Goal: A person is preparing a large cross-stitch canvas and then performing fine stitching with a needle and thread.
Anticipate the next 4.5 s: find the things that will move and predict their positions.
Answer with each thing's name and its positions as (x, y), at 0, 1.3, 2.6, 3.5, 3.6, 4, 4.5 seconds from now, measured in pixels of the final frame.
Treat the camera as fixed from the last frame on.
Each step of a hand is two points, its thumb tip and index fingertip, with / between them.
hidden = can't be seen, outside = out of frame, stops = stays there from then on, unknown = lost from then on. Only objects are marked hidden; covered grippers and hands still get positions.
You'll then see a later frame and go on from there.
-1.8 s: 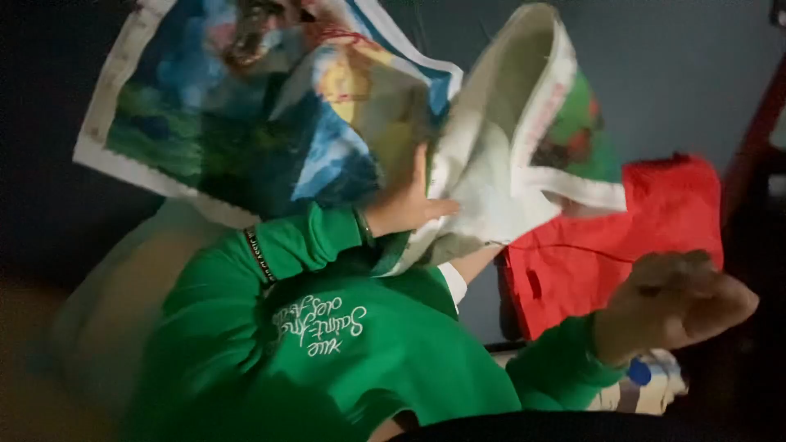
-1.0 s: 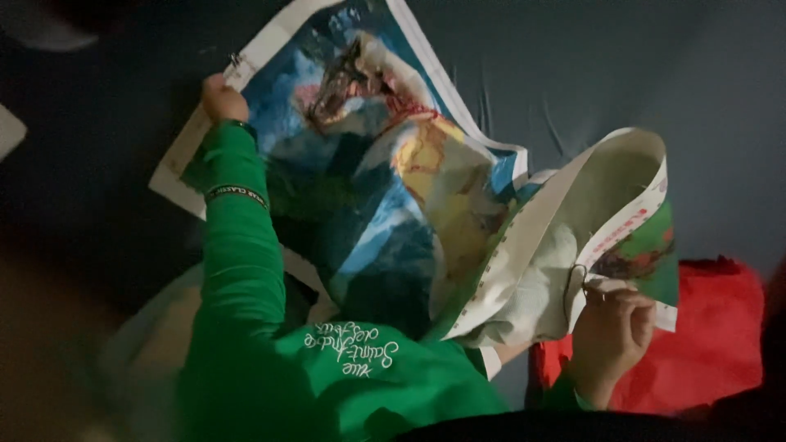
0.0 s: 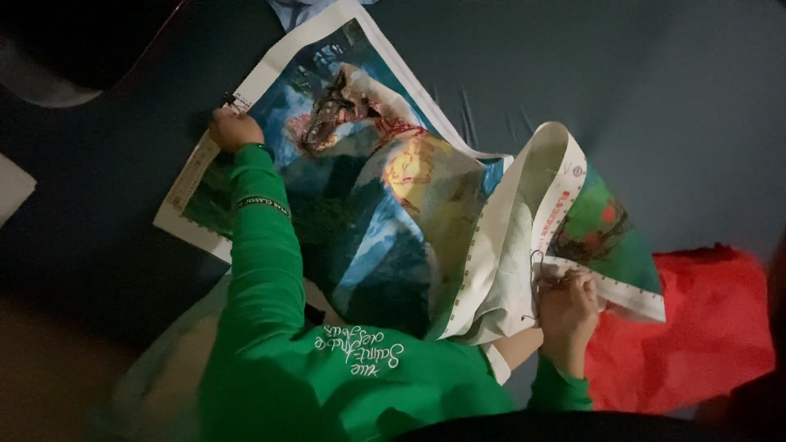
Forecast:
large printed cross-stitch canvas: (418, 203) (420, 208) (411, 210) (420, 211) (420, 210) (416, 211) (467, 208)
needle with dark thread: (540, 275) (530, 277) (512, 279) (515, 281) (516, 284) (514, 274) hidden
black binder clip with metal tool: (228, 99) (251, 128) hidden (244, 128) (243, 127) hidden hidden
left hand: (232, 109)/(229, 111) (246, 138)/(251, 132) (234, 143)/(217, 135) (232, 126)/(227, 127) (226, 121)/(224, 123) (267, 156)/(268, 150) (426, 231)/(427, 231)
right hand: (578, 275)/(574, 277) (556, 276)/(559, 286) (535, 281)/(540, 284) (548, 280)/(544, 281) (549, 283)/(545, 284) (558, 265)/(600, 251) (445, 229)/(436, 215)

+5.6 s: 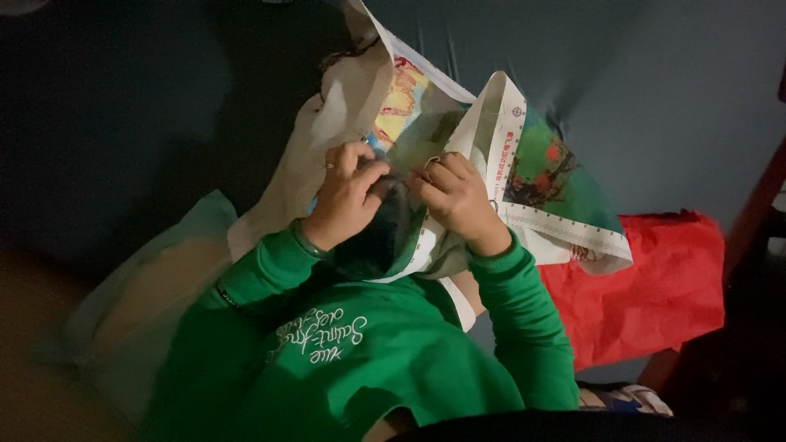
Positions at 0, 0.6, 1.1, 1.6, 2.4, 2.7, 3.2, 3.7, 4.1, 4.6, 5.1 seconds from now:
large printed cross-stitch canvas: (430, 160) (430, 160) (430, 160) (441, 141) (453, 147) (457, 145) (461, 149) (463, 147) (463, 144) (460, 144) (438, 153)
needle with dark thread: hidden (416, 182) (453, 139) (479, 122) (502, 220) (488, 229) (490, 224) (488, 217) (503, 210) (478, 203) (434, 235)
black binder clip with metal tool: hidden hidden (415, 127) (415, 127) (495, 194) (487, 200) (500, 200) (497, 197) (495, 190) (388, 152) (388, 152)
left hand: (386, 184)/(386, 174) (407, 179)/(405, 183) (455, 221)/(441, 215) (489, 253)/(491, 236) (476, 224)/(479, 230) (485, 209)/(483, 221) (491, 220)/(487, 229) (490, 211)/(493, 212) (486, 222)/(487, 222) (464, 224)/(470, 224) (434, 225)/(435, 218)
right hand: (410, 178)/(418, 186) (426, 179)/(426, 180) (471, 132)/(475, 138) (519, 116)/(522, 128) (523, 252)/(522, 250) (496, 254)/(496, 252) (493, 250)/(492, 247) (496, 250)/(495, 248) (535, 240)/(526, 239) (527, 194)/(546, 159) (458, 249)/(452, 245)

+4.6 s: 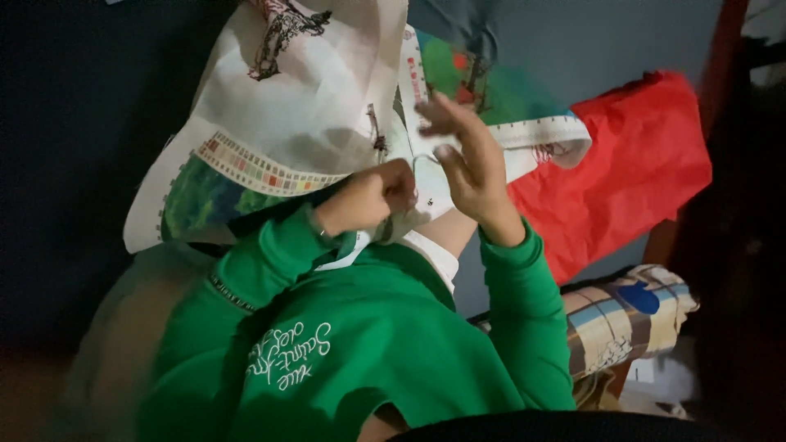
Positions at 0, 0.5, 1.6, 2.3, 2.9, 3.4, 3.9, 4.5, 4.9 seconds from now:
large printed cross-stitch canvas: (368, 117) (349, 135) (349, 135) (349, 135) (349, 135) (349, 135) (349, 135) (345, 140) (328, 126)
needle with dark thread: (420, 166) (382, 218) (406, 159) (407, 149) (368, 164) (417, 234) (422, 231) (513, 190) (510, 206)
left hand: (405, 194)/(410, 192) (357, 213)/(352, 206) (411, 200)/(402, 197) (366, 164)/(364, 169) (279, 146)/(277, 148) (430, 241)/(426, 239) (389, 218)/(398, 218) (168, 176)/(168, 169) (116, 129)/(95, 117)
right hand: (437, 144)/(436, 102) (404, 223)/(397, 221) (460, 139)/(452, 138) (488, 144)/(458, 143) (577, 181)/(558, 166) (431, 249)/(422, 240) (493, 253)/(479, 256) (548, 150)/(550, 140) (536, 164)/(537, 161)

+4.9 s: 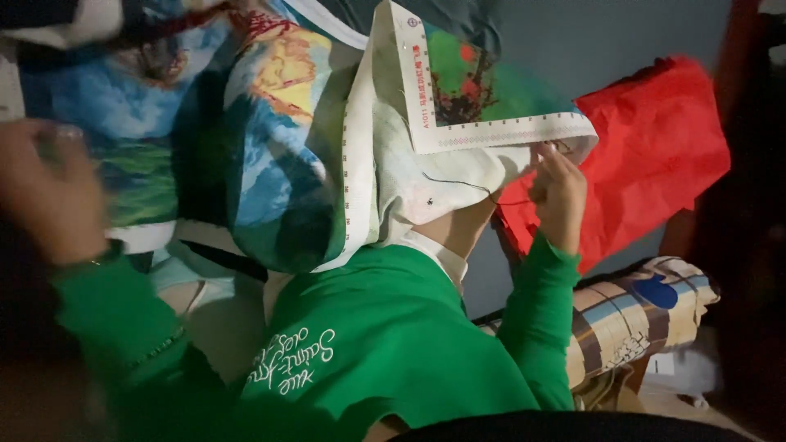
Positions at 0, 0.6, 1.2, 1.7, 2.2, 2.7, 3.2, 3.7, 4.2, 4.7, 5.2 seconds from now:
large printed cross-stitch canvas: (325, 129) (347, 131) (335, 154) (358, 154) (363, 154) (356, 153) stops
needle with dark thread: (516, 203) hidden hidden hidden hidden (459, 197) (458, 205) (458, 204) (458, 204) (455, 205) (433, 206)
left hand: (118, 141)/(97, 130) (281, 190)/(276, 131) (317, 252)/(326, 243) (314, 289)/(285, 287) (405, 193)/(397, 178) (410, 197)/(405, 137) (409, 194)/(404, 137) (408, 194)/(402, 136) (408, 195)/(399, 140) stops
right hand: (542, 159)/(543, 155) (548, 236)/(539, 225) (564, 294)/(538, 291) (575, 284)/(578, 283) (520, 205)/(517, 211) (471, 195)/(471, 195) (479, 201)/(477, 206) (477, 200)/(475, 203) (475, 201)/(474, 204) (468, 205)/(470, 206) (443, 207)/(439, 209)

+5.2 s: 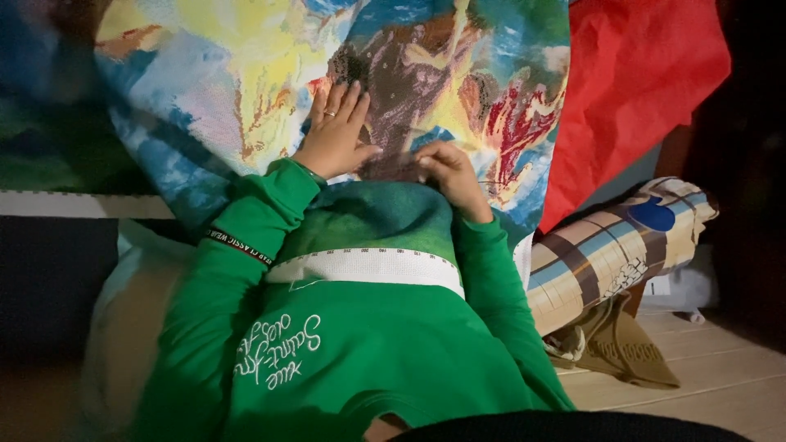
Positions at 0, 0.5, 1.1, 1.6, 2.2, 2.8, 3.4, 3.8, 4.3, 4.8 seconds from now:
needle with dark thread: (411, 160) (409, 156) (395, 170) (394, 184) (393, 210) (394, 208) (394, 208) (394, 208) (398, 211) (405, 193)
left hand: (383, 148)/(368, 93) (408, 167)/(410, 146) (402, 160)/(395, 163) (378, 133)/(380, 123) (349, 121)/(345, 115) (332, 105)/(322, 79) (335, 108)/(323, 82) (347, 115)/(338, 91) (402, 148)/(386, 130) (415, 184)/(408, 147)
right hand: (422, 159)/(417, 162) (400, 159)/(400, 159) (391, 172)/(392, 166) (399, 188)/(401, 187) (393, 226)/(396, 231) (394, 226)/(396, 229) (394, 225)/(396, 229) (394, 226)/(395, 230) (395, 233)/(396, 234) (419, 199)/(414, 201)

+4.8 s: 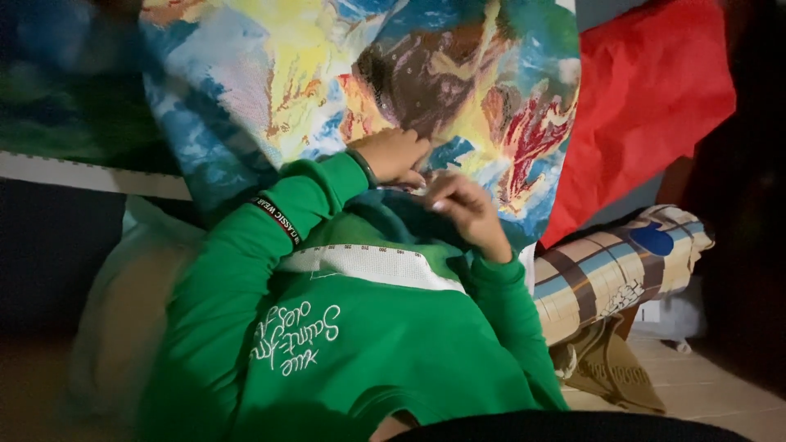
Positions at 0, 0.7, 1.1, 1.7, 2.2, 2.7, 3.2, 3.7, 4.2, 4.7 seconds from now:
large printed cross-stitch canvas: (332, 110) (314, 111) (291, 92) (292, 97) (291, 97) (290, 98) (286, 97) (298, 98) (308, 93) (317, 89)
needle with dark thread: (420, 194) (500, 61) (517, 59) (530, 61) (532, 61) (534, 62) (533, 60) (535, 59) (542, 61) (564, 102)
left hand: (425, 188)/(421, 152) (374, 58)/(369, 66) (279, 2)/outside outside outside outside (241, 13)/outside (362, 121)/(363, 14) (366, 36)/(372, 37) outside/(445, 5)
right hand: (433, 201)/(427, 203) (514, 54)/(514, 63) (532, 57)/(528, 60) (545, 62)/(541, 67) (547, 62)/(545, 66) (548, 64)/(547, 70) (550, 62)/(545, 66) (549, 61)/(546, 65) (555, 60)/(552, 66) (569, 106)/(566, 107)

